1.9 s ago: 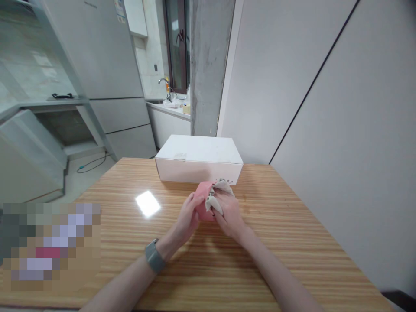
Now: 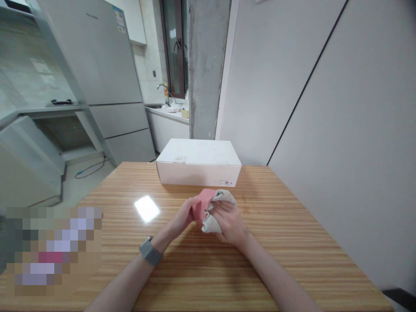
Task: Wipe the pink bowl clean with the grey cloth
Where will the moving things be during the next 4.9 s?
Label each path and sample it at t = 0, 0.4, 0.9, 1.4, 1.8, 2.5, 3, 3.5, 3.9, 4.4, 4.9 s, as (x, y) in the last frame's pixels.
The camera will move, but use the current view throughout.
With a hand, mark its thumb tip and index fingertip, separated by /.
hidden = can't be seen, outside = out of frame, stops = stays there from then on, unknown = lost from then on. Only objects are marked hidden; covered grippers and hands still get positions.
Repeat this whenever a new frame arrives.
pink bowl: (202, 207) (199, 214) (202, 208) (202, 210) (201, 208) (201, 207) (200, 213) (201, 213) (209, 205) (198, 218) (209, 200)
grey cloth: (216, 211) (213, 217) (216, 213) (217, 212) (214, 214) (214, 213) (213, 220) (214, 224) (223, 208) (210, 231) (224, 206)
left hand: (202, 197)/(211, 200) (203, 197)/(210, 201) (201, 196)/(211, 199) (203, 195)/(210, 199) (198, 191)/(212, 197) (201, 196)/(208, 195) (204, 195)/(209, 199) (202, 192)/(207, 203) (207, 198)/(205, 205) (207, 198)/(208, 207) (211, 204)/(210, 189)
right hand: (208, 228)/(202, 213) (208, 232)/(201, 220) (209, 231)/(203, 218) (211, 226)/(204, 218) (209, 231)/(203, 220) (209, 227)/(204, 217) (208, 233)/(203, 225) (208, 236)/(204, 229) (216, 221)/(213, 217) (205, 240)/(202, 234) (217, 217)/(212, 216)

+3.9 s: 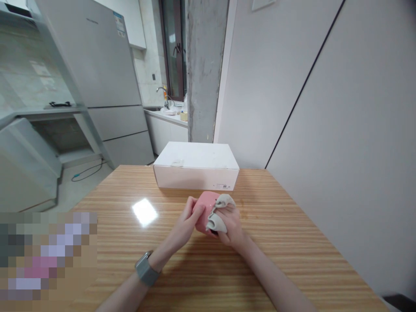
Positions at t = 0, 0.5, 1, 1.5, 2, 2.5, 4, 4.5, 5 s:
pink bowl: (205, 211) (194, 224) (206, 205) (190, 194) (202, 219) (199, 220) (212, 212) (208, 219) (210, 210)
grey cloth: (220, 214) (207, 238) (221, 212) (229, 199) (218, 198) (215, 205) (225, 198) (220, 201) (226, 198)
left hand: (204, 204)/(202, 211) (204, 203)/(205, 213) (208, 209)/(207, 194) (184, 186)/(186, 184) (194, 196)/(203, 200) (194, 196)/(201, 202) (197, 197)/(212, 209) (199, 204)/(206, 212) (194, 195)/(211, 204)
right hand: (213, 227)/(210, 223) (202, 247)/(198, 241) (214, 223)/(209, 222) (239, 187)/(231, 187) (218, 199)/(206, 199) (215, 200)/(207, 198) (226, 192)/(221, 189) (221, 197)/(214, 196) (226, 195)/(220, 193)

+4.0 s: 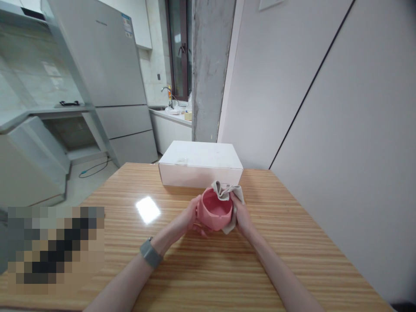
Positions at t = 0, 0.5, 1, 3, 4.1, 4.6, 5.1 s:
grey cloth: (228, 198) (224, 200) (229, 197) (232, 193) (235, 193) (221, 188) (244, 233)
right hand: (230, 192)/(224, 189) (225, 196)/(218, 195) (230, 194)/(223, 192) (233, 193)/(220, 190) (235, 194)/(224, 190) (229, 195)/(214, 193) (249, 207)/(233, 215)

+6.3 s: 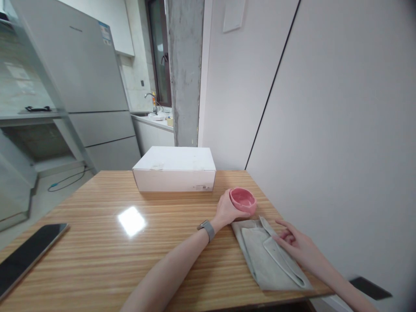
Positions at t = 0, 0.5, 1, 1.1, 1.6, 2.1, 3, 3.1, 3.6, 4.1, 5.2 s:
right hand: (276, 234)/(275, 223) (255, 213)/(253, 206) (182, 255)/(182, 268) (182, 257)/(181, 269) (181, 259)/(181, 269) (180, 258)/(181, 268) (183, 258)/(181, 269) (182, 258)/(181, 269) (183, 260)/(181, 271) (186, 263)/(179, 264) (185, 257)/(182, 267)

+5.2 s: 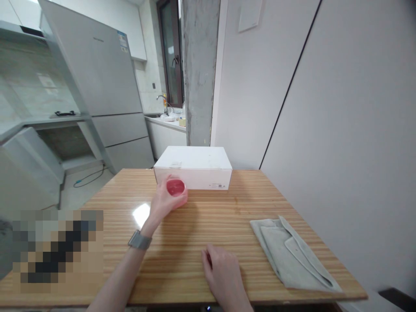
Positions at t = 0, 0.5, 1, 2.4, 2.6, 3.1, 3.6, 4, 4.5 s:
grey cloth: (292, 254) (292, 254) (280, 254) (130, 254) (126, 255) stops
right hand: (208, 251)/(206, 261) (235, 260)/(233, 268) (282, 296)/(277, 261) (238, 265)/(234, 252) (217, 247)/(216, 256) (210, 249)/(211, 261) stops

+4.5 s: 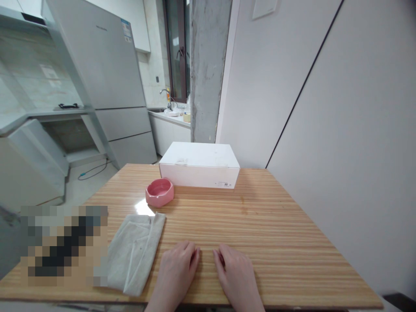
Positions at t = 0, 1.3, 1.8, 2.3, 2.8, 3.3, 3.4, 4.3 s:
pink bowl: (160, 192) (160, 192) (160, 192) (160, 191) (179, 195) (211, 194) (203, 204) (202, 201)
grey cloth: (132, 253) (137, 246) (229, 254) (228, 258) (239, 220) (226, 191) (217, 206) (214, 203)
left hand: (195, 248)/(195, 259) (142, 264)/(147, 247) outside/(251, 286) (168, 198)/(141, 178) (186, 204)/(172, 183) (223, 210)/(210, 182) (219, 217)/(210, 186) (202, 189)/(210, 188)
right hand: (217, 250)/(219, 262) (217, 253)/(214, 266) (234, 243)/(226, 246) (232, 246)/(226, 248) (242, 206)/(239, 206) (224, 199)/(221, 185) (219, 221)/(213, 199) (212, 218)/(202, 198)

